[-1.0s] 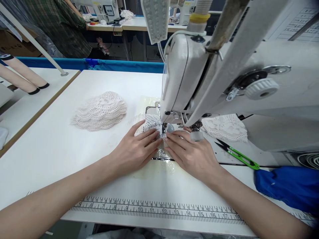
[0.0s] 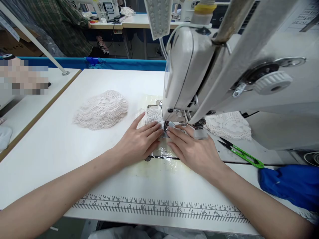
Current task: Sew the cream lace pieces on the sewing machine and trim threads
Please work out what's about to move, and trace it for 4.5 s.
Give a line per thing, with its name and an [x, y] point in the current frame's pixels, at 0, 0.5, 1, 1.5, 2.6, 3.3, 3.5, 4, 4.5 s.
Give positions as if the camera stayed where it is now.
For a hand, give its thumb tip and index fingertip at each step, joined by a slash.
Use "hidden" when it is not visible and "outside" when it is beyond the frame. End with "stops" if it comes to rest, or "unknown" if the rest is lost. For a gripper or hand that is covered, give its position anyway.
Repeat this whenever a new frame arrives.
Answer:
cream lace piece: [159, 121] [160, 120] [160, 120] [163, 133] [171, 137] [172, 137] [172, 135] [172, 131] [173, 131]
left hand: [160, 140]/[166, 132] [160, 140]/[165, 132] [160, 140]/[165, 132] [156, 137]/[157, 133] [155, 141]/[170, 142] [155, 143]/[168, 141] [154, 143]/[167, 140] [158, 143]/[168, 141] [158, 145]/[166, 144]
right hand: [170, 140]/[169, 132] [171, 140]/[170, 131] [172, 139]/[170, 132] [170, 147]/[164, 144] [182, 138]/[170, 132] [182, 138]/[168, 133] [182, 138]/[168, 133] [179, 143]/[168, 138] [180, 144]/[170, 143]

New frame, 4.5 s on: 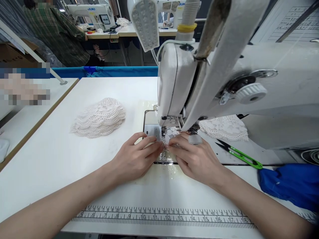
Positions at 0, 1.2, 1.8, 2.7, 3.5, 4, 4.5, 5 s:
cream lace piece: [170, 136] [169, 134] [168, 132] [164, 132] [152, 174] [136, 196] [115, 194] [75, 125]
left hand: [156, 151]/[164, 150] [153, 146]/[161, 142] [154, 143]/[160, 135] [154, 142]/[160, 132] [153, 151]/[153, 152] outside/[143, 227] [114, 153]/[126, 149] [63, 108]/[70, 116]
right hand: [178, 149]/[168, 148] [178, 147]/[165, 146] [177, 144]/[165, 140] [176, 140]/[170, 132] [164, 171]/[163, 165] [146, 162]/[136, 164] [133, 173]/[126, 162] [105, 120]/[97, 103]

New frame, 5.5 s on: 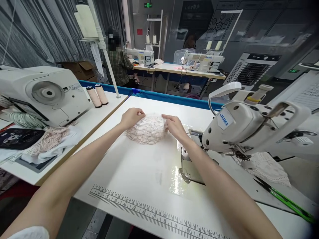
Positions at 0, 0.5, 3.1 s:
cream lace piece: [150, 125] [159, 127] [159, 127]
left hand: [145, 115]/[144, 117] [157, 128]/[153, 130] [197, 172]/[189, 172]

